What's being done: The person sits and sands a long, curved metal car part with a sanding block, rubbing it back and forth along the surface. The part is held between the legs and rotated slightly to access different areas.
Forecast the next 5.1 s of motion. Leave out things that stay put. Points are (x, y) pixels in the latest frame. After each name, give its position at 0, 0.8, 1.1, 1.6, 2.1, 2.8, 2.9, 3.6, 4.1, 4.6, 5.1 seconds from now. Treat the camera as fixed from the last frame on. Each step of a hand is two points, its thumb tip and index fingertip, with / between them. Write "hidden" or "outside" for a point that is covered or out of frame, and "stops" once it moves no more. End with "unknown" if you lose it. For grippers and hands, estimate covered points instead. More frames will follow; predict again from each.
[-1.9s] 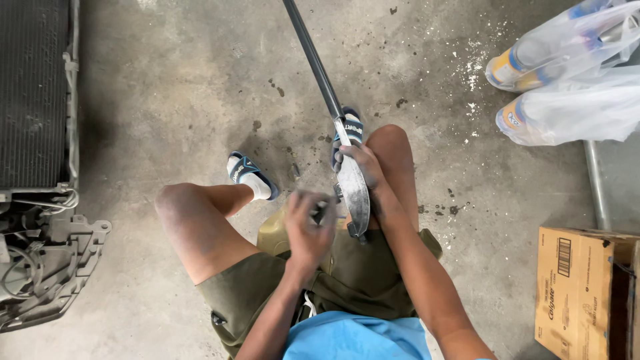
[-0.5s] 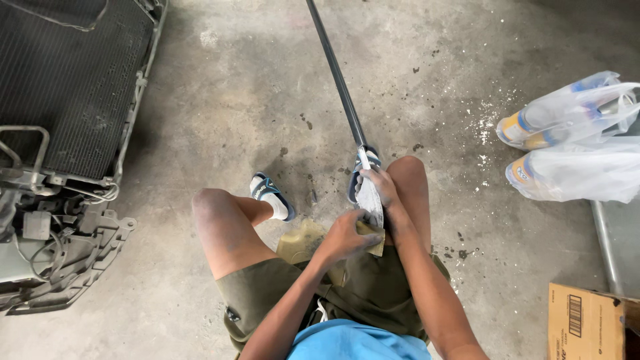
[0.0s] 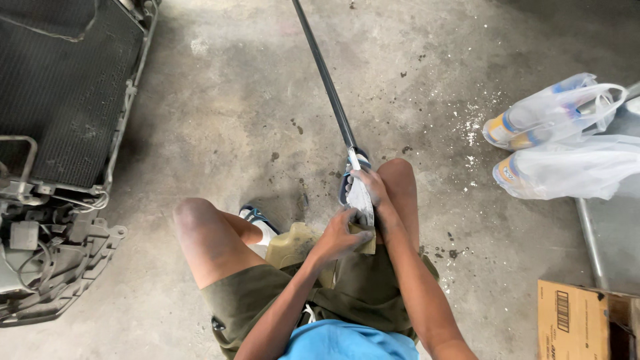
yellow sandpaper sanding block: (364, 239) (366, 234) (363, 229) (363, 211) (363, 220) (359, 227) (360, 210) (358, 239) (361, 228) (361, 217) (363, 217)
left hand: (370, 235)/(360, 222) (371, 225)/(364, 220) (367, 220)/(362, 217) (366, 204)/(362, 202) (365, 209)/(362, 205) (359, 215)/(356, 211) (363, 201)/(358, 201) (364, 226)/(359, 223) (363, 214)/(358, 210) (366, 210)/(361, 211) (363, 208)/(358, 209)

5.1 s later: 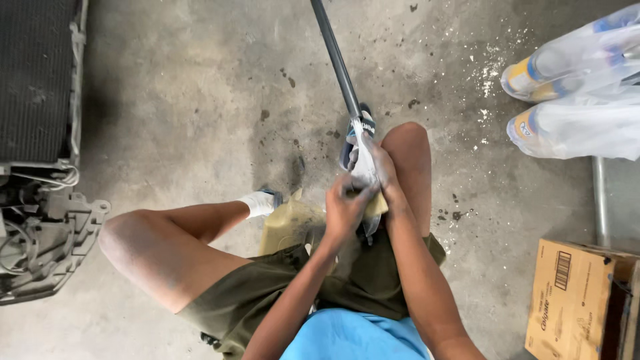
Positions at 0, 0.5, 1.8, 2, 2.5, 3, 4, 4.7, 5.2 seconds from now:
yellow sandpaper sanding block: (372, 203) (372, 231) (369, 237) (367, 201) (369, 202) (369, 205) (364, 229) (354, 245) (366, 232)
left hand: (372, 193)/(366, 193) (373, 213)/(366, 209) (376, 218)/(368, 211) (373, 190)/(365, 189) (374, 191)/(363, 191) (373, 192)/(363, 191) (368, 209)/(359, 208) (359, 237)/(351, 229) (370, 223)/(365, 223)

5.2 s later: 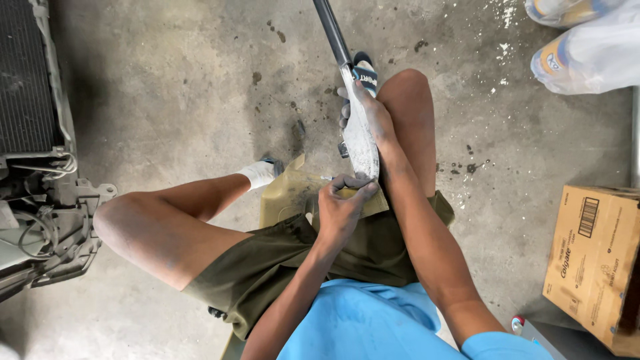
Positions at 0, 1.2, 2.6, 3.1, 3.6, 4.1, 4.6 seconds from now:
yellow sandpaper sanding block: (367, 199) (367, 203) (359, 207) (380, 190) (361, 206) (379, 190) (367, 202)
left hand: (371, 189)/(366, 188) (372, 189)/(366, 192) (368, 194)/(361, 195) (388, 184)/(376, 185) (370, 192)/(360, 196) (386, 180)/(375, 179) (373, 188)/(363, 192)

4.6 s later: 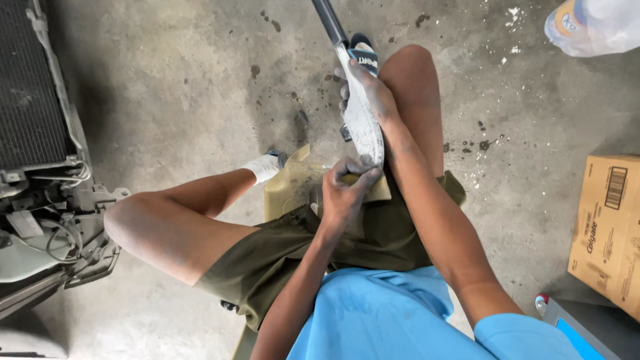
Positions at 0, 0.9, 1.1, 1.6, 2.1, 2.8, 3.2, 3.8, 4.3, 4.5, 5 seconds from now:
yellow sandpaper sanding block: (370, 186) (362, 193) (367, 182) (368, 189) (372, 189) (375, 172) (370, 185) (378, 170) (372, 167) (363, 193) (363, 185)
left hand: (376, 171)/(366, 176) (366, 185)/(359, 184) (370, 170)/(363, 171) (369, 175)/(365, 175) (372, 175)/(364, 178) (375, 165)/(368, 166) (373, 172)/(366, 176) (378, 160)/(371, 163) (372, 156)/(365, 160) (367, 179)/(362, 176) (363, 169)/(357, 167)

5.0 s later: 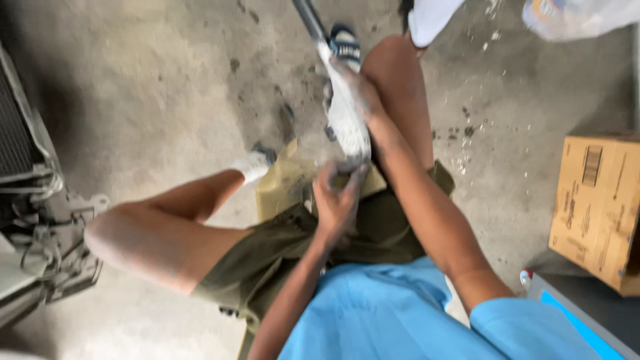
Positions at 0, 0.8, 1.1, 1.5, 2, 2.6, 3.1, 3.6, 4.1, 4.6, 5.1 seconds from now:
long curved black car trim part with a white sanded end: (331, 67) (336, 65) (339, 59) (336, 63) (340, 66) (345, 54) (332, 65) (333, 62) (335, 56) (334, 54) (330, 60)
yellow sandpaper sanding block: (364, 181) (364, 182) (378, 168) (371, 150) (373, 163) (334, 190) (351, 157) (363, 189) (364, 176) (357, 159) (364, 184)
left hand: (363, 165)/(357, 163) (364, 162)/(359, 164) (374, 154)/(367, 154) (367, 139)/(361, 143) (368, 149)/(360, 152) (328, 179)/(326, 179) (349, 156)/(344, 166) (357, 171)/(351, 175) (360, 162)/(348, 170) (352, 154)/(346, 165) (358, 167)/(349, 177)
right hand: (336, 60)/(319, 74) (343, 55)/(323, 70) (341, 53)/(324, 68) (339, 57)/(320, 72) (342, 55)/(322, 73) (353, 44)/(328, 58) (332, 62)/(317, 69) (336, 60)/(319, 62) (338, 54)/(319, 65) (337, 53)/(319, 62) (331, 53)/(311, 68)

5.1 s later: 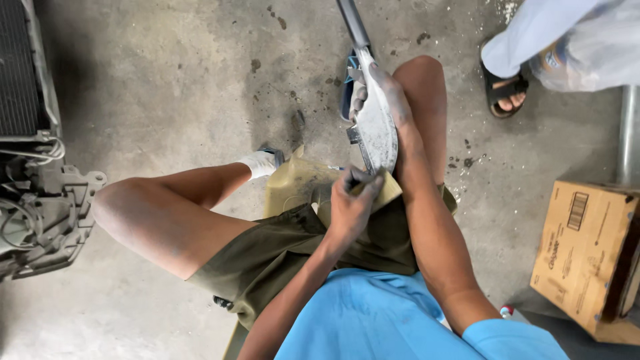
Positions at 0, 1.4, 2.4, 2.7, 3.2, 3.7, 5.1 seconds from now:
long curved black car trim part with a white sanded end: (367, 72) (363, 71) (369, 70) (370, 66) (369, 67) (360, 73) (350, 80)
yellow sandpaper sanding block: (381, 189) (376, 180) (383, 161) (384, 136) (391, 135) (374, 132) (375, 163)
left hand: (378, 173)/(367, 181) (374, 167)/(366, 174) (381, 148)/(374, 158) (379, 139)/(369, 142) (382, 131)/(361, 120) (372, 123)/(358, 126) (374, 150)/(359, 156)
right hand: (371, 66)/(347, 77) (370, 63)/(349, 73) (375, 64)/(354, 72) (374, 63)/(354, 72) (372, 67)/(350, 75) (364, 72)/(346, 78) (351, 80)/(337, 85)

